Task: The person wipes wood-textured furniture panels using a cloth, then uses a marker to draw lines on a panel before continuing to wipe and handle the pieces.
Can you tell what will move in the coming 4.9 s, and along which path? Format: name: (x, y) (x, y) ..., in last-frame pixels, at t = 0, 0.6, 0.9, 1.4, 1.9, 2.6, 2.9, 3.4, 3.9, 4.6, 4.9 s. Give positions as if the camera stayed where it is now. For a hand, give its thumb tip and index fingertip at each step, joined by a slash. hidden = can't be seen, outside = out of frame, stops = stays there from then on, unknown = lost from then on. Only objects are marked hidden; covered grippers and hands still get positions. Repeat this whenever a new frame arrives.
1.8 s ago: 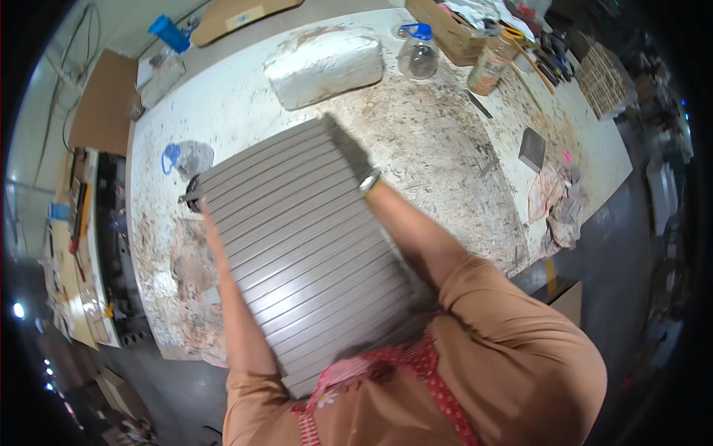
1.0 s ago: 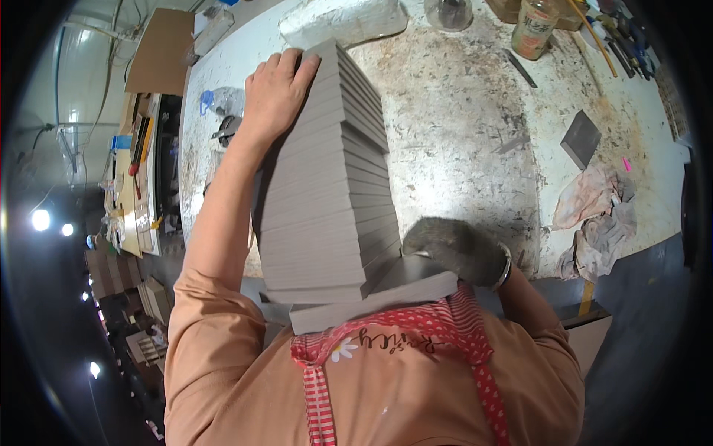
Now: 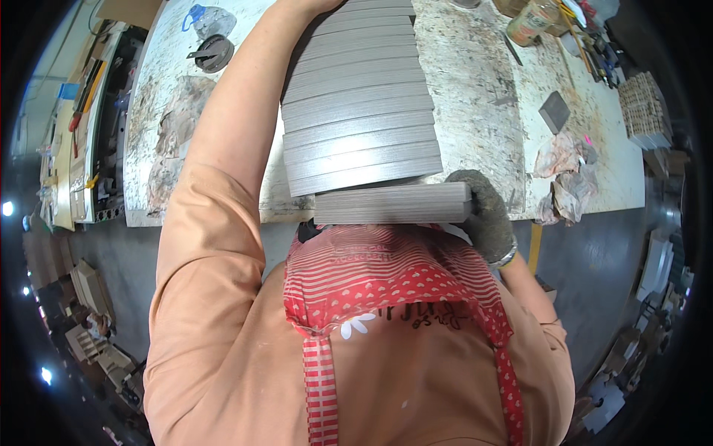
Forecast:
stack of grey wood-grain panels: (359, 95) (380, 85) (386, 83) (381, 59) (371, 52) (377, 56) (372, 43) (369, 36) (365, 37) (365, 43) (368, 48)
grey wood-grain panel: (390, 205) (406, 195) (405, 202) (402, 174) (391, 158) (389, 169) (383, 157) (383, 153) (377, 147) (363, 147) (367, 145)
left hand: outside outside outside outside outside outside (303, 3)/(317, 3) (300, 20)/(339, 32) (289, 93)/(320, 89) (297, 71)/(337, 69) (289, 77)/(324, 80)
right hand: (446, 214)/(449, 185) (414, 209)/(418, 184) (406, 193)/(420, 175) (390, 172)/(415, 145) outside outside outside (416, 8)/outside (458, 71)/(437, 60) (433, 62)/(426, 53) (431, 66)/(425, 56)

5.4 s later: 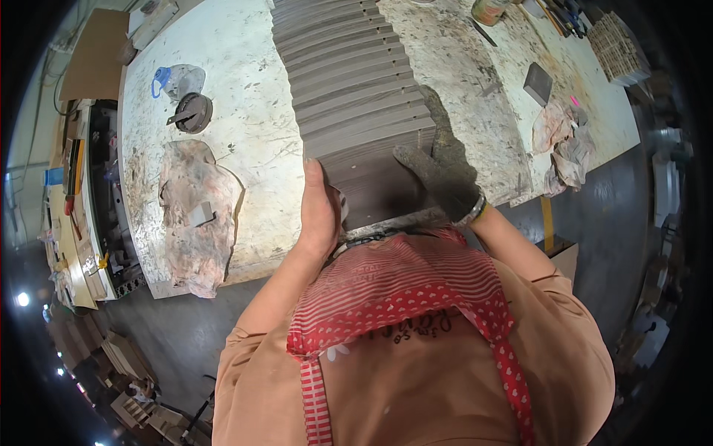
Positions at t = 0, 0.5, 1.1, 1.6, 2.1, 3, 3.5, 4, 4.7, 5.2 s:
stack of grey wood-grain panels: (356, 87) (354, 80) (354, 89) (343, 73) stops
grey wood-grain panel: (379, 178) (377, 176) (382, 180) (396, 197) (398, 209) (540, 135) (490, 110) (474, 115) (454, 135) (473, 114)
left hand: (305, 154)/(336, 149) (297, 131)/(307, 110) (309, 166)/(300, 130) (351, 205)/(333, 182) (354, 227)/(346, 206) (524, 142)/(533, 118) (505, 172)/(512, 145) (483, 172)/(502, 154) (466, 198)/(485, 178) (489, 171)/(501, 153)
right hand: (401, 151)/(427, 91) (391, 160)/(426, 105) (403, 172)/(430, 114) (418, 200)/(442, 144) (431, 209)/(447, 163) (543, 142)/(549, 124) (551, 133)/(546, 122) (578, 102)/(573, 96) (538, 1)/(541, 3) (592, 59)/(587, 55)

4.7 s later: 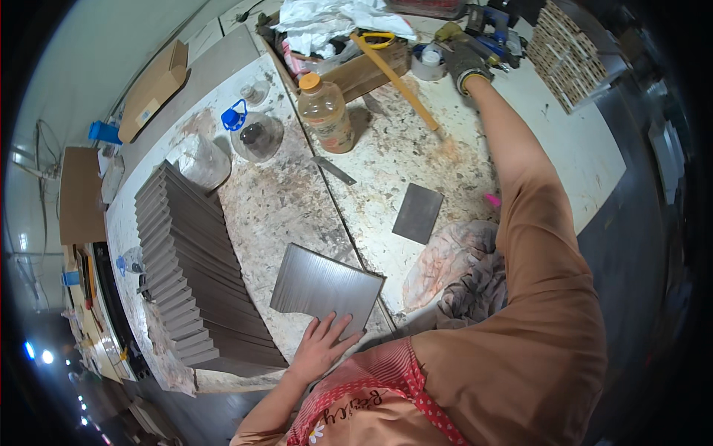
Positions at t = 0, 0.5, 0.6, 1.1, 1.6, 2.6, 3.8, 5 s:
grey wood-grain panel: (328, 292) (327, 283) (324, 291) (337, 301) (340, 309) hidden hidden (336, 320)
thin metal scraper blade: hidden (496, 104) (454, 189) (386, 320) (380, 336) hidden hidden (407, 361)
left hand: (341, 350)/(359, 331) (349, 335)/(361, 316) (353, 307)/(353, 283) (368, 291)/(371, 268) (371, 303)/(377, 284) unknown
right hand: (440, 47)/(449, 45) (514, 121)/(506, 116) (490, 203)/(484, 199) (405, 329)/(408, 323) (386, 349)/(394, 337) (380, 366)/(376, 353) (371, 375)/(372, 369) (393, 377)/(402, 370)

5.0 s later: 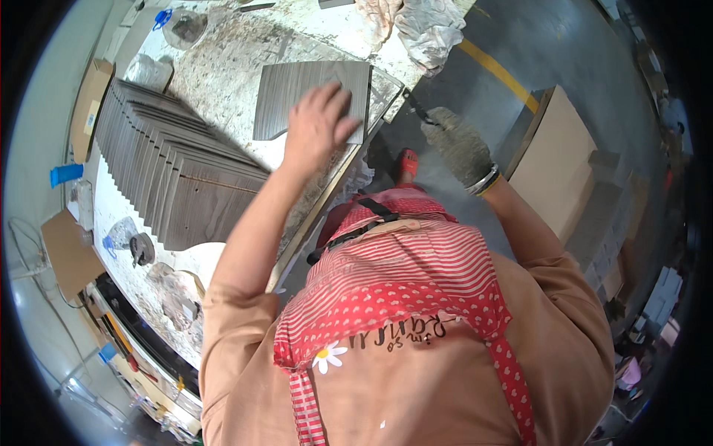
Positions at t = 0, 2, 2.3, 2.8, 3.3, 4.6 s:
thin metal scraper blade: (417, 107) (399, 152) (416, 129) (398, 115) (368, 125) hidden
left hand: (353, 113)/(346, 89) (366, 164)/(368, 138) (357, 157)/(357, 120) (351, 174)/(359, 138) (358, 148)/(341, 98) (361, 151)/(331, 91)
right hand: (418, 138)/(421, 126) (412, 176)/(410, 165) (426, 142)/(431, 141) (412, 134)/(412, 124) (395, 144)/(388, 126) (385, 145)/(378, 133)

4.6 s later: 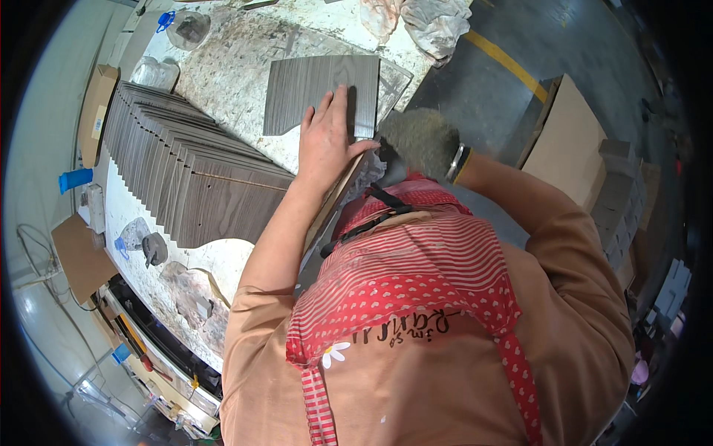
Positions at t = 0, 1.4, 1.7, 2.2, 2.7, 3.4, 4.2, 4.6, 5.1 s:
thin metal scraper blade: hidden (382, 99) (384, 102) (387, 108) (384, 106) (379, 105) (409, 184) (456, 144) (436, 59)
left hand: (373, 143)/(341, 84) (353, 150)/(341, 86) (350, 153)/(341, 88) (346, 166)/(354, 114) (339, 164)/(353, 113) (339, 162)/(353, 113) (389, 159)/(389, 160) (393, 152)/(391, 129) (369, 154)/(384, 125)
right hand: (397, 137)/(389, 125) (400, 120)/(400, 112) (392, 151)/(391, 136) (395, 123)/(395, 112) (390, 171)/(379, 157) (391, 121)/(390, 111) (406, 190)/(407, 186) (451, 168)/(451, 173) (433, 84)/(434, 91)

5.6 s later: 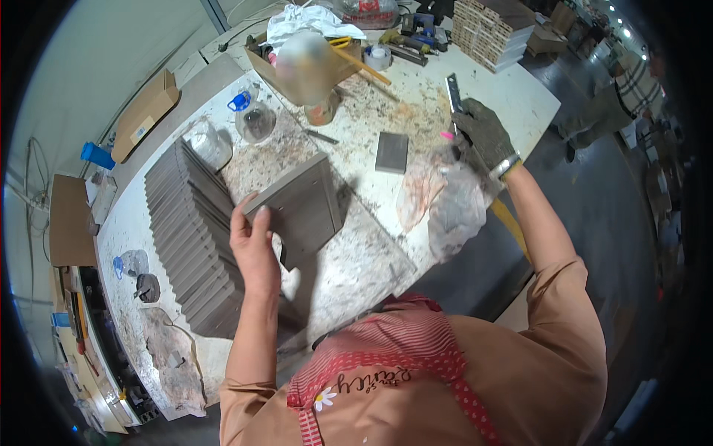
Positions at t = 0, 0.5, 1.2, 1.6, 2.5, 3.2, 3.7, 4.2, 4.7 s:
stack of grey wood-grain panels: (198, 243) (198, 243) (198, 243) (198, 243) (198, 243) (198, 243) (216, 252) (218, 264) (209, 265)
grey wood-grain panel: (299, 210) (295, 211) (286, 207) (305, 216) (289, 334) (229, 357) (232, 346) (242, 339) (229, 359)
left hand: (266, 208)/(257, 191) (245, 221)/(234, 212) (251, 220)/(238, 211) (251, 235)/(242, 228) (232, 316)/(232, 304) (213, 333)/(207, 324) (240, 323)/(218, 303) (263, 325)/(247, 306) (218, 316)/(212, 313)
right hand: (455, 111)/(457, 117) (400, 39)/(400, 38) (355, 66)/(344, 56) (313, 206)/(302, 198) (308, 299)/(300, 282) (281, 307)/(272, 295) (271, 293)/(276, 258) (265, 306)/(269, 263) (291, 292)/(277, 283)

